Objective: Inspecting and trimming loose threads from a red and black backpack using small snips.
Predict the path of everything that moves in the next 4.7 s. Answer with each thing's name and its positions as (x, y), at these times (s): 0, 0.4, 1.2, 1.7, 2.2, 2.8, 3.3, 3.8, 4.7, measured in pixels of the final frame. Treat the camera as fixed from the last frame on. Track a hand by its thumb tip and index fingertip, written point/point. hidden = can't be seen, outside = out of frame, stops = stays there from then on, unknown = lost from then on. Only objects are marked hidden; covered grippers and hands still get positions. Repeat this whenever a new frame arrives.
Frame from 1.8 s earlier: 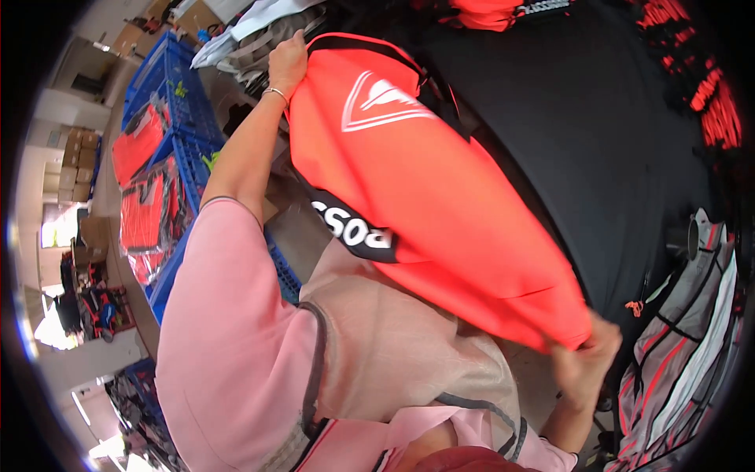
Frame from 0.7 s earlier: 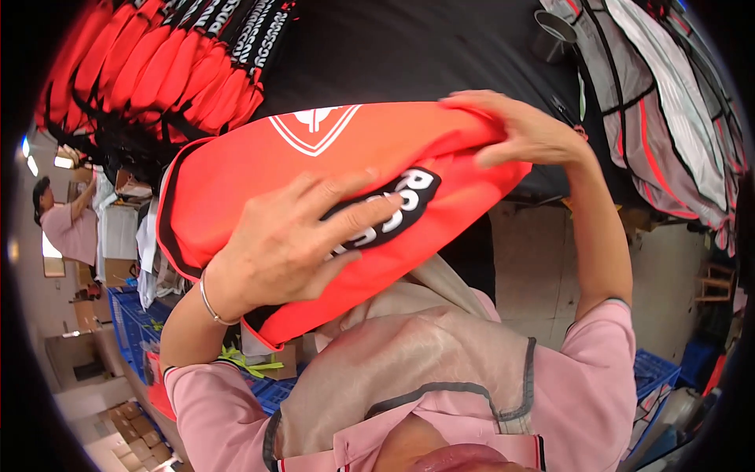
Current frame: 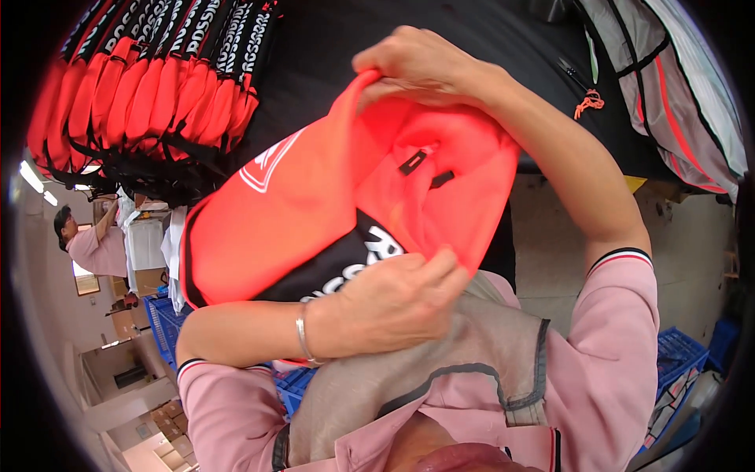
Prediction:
red and black Rossignol backpack: (342, 201) (361, 223) (355, 213) (357, 245) (344, 222) (341, 220) (341, 202) (321, 187) (385, 107)
left hand: (419, 303)/(420, 283) (419, 173)/(422, 162) (392, 166)/(397, 157) (362, 223)/(364, 212) (367, 116)/(375, 98) (367, 99)/(371, 85) (305, 55)/(291, 61) (174, 55)/(174, 72) outside
right hand: (353, 112)/(382, 83) (373, 97)/(394, 72) (413, 98)/(442, 97) (395, 119)/(430, 102) (404, 172)/(404, 160) (399, 161)/(406, 144) (490, 261)/(514, 247) (465, 129)/(468, 134) (547, 49)/(530, 68)

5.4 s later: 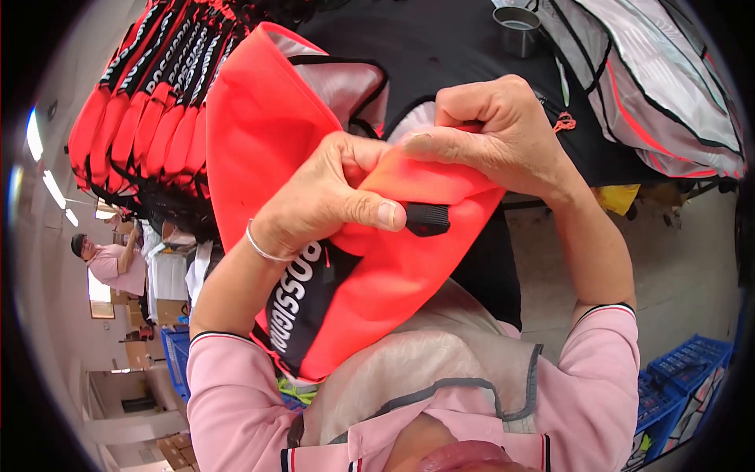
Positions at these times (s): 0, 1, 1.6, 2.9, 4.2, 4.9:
red and black Rossignol backpack: (342, 224) (221, 218) (186, 235) (214, 250) (237, 246) (275, 201)
left hand: (408, 222)/(421, 194) (181, 183)/(189, 138) (63, 196)/(61, 174) (193, 225)/(192, 191) (233, 259)/(231, 244) (277, 110)/(256, 85)
right hand: (406, 146)/(449, 149) (310, 50)/(304, 91) (178, 110)/(187, 105) (228, 182)/(242, 182) (234, 174)/(256, 177) (283, 121)/(302, 120)

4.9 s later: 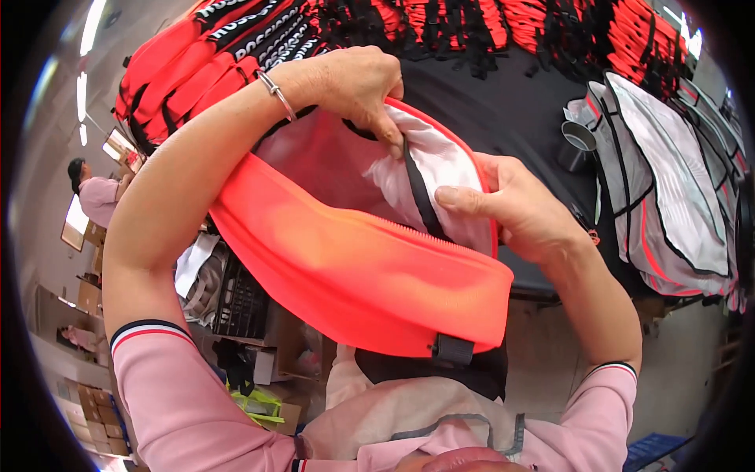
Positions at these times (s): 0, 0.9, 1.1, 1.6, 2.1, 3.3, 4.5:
red and black Rossignol backpack: (366, 242) (368, 220) (358, 225) (366, 211) (352, 231) (372, 225) (409, 225)
left hand: (392, 153)/(373, 115) (413, 147)/(410, 146) (395, 136)/(394, 138) (269, 170)/(277, 146) (334, 194)/(342, 169) (324, 153)/(319, 156) (275, 189)/(287, 184)
right hand: (440, 185)/(429, 181) (482, 156)/(480, 140) (471, 157)/(471, 145) (537, 149)/(541, 152) (369, 143)/(371, 103) (381, 136)/(386, 142) (545, 100)/(554, 94)

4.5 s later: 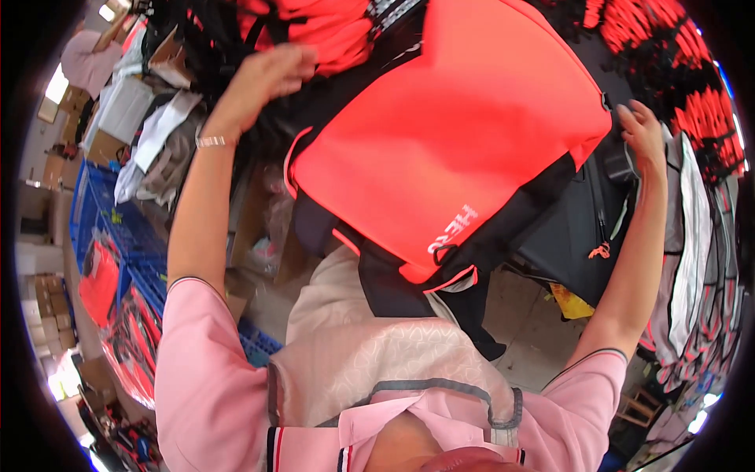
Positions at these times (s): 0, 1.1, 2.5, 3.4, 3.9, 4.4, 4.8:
red and black Rossignol backpack: (448, 147) (425, 186) (444, 166) (524, 172) (558, 166) (558, 157) (564, 145)
left hand: (298, 51)/(312, 51) (318, 222)/(324, 208) (505, 70)/(530, 61) (501, 209)/(516, 177) (539, 105)/(592, 120) (520, 111)/(549, 115) (513, 102)/(514, 113)
right hand: (624, 104)/(629, 103) (486, 295)/(479, 280) (549, 85)/(552, 74) (535, 235)/(552, 206) (620, 147)/(634, 148) (610, 128)/(611, 154) (620, 139)/(630, 166)

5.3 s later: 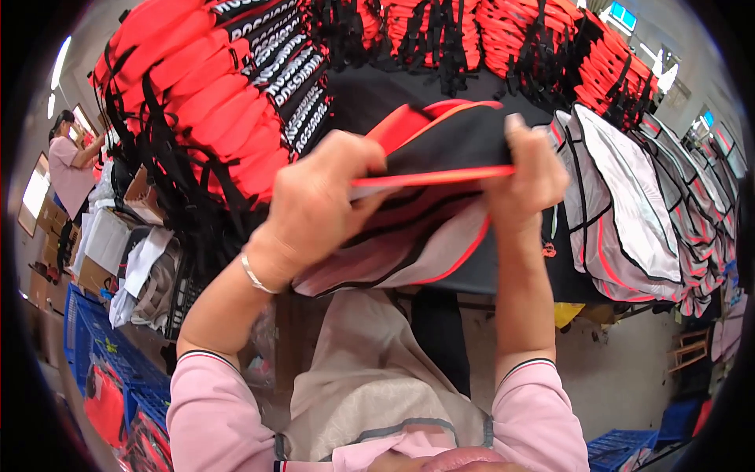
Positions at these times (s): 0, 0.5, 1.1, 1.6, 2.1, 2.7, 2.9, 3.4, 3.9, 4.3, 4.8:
red and black Rossignol backpack: (413, 195) (429, 216) (439, 219) (443, 169) (438, 172) (427, 195) (431, 191) (435, 133) (437, 230) (395, 256) (403, 249)
left hand: (378, 193)/(367, 178) (368, 288)/(364, 267) (391, 286)/(385, 274) (391, 102)/(389, 99) (367, 101)/(365, 79) (392, 126)/(381, 98) (397, 141)/(398, 128) (317, 29)/outside (254, 14)/(264, 29) (352, 137)/(353, 118) (463, 159)/(471, 150)
right hand: (506, 130)/(512, 120) (541, 230)/(518, 181) (429, 289)/(433, 273) (496, 131)/(502, 119) (521, 139)/(522, 146) (485, 177)/(494, 174) (504, 154)/(516, 163) (582, 162)/(587, 143) (598, 92)/(584, 75) (493, 168)/(496, 161) (485, 176)/(489, 157)

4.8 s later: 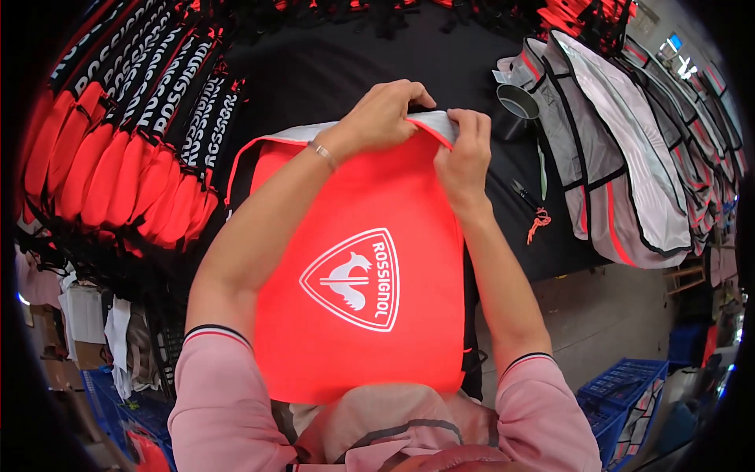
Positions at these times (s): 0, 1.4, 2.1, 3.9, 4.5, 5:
red and black Rossignol backpack: (360, 260) (360, 292) (323, 312) (170, 286) (341, 292) (346, 268)
left hand: (414, 125)/(423, 111) (331, 225)/(352, 169) (266, 184)/(265, 173) (147, 454)/(109, 422) (252, 256)/(250, 224) (274, 303)/(270, 263)
right hand: (448, 141)/(450, 116) (468, 169)/(453, 177) (303, 172)/(279, 143) unknown

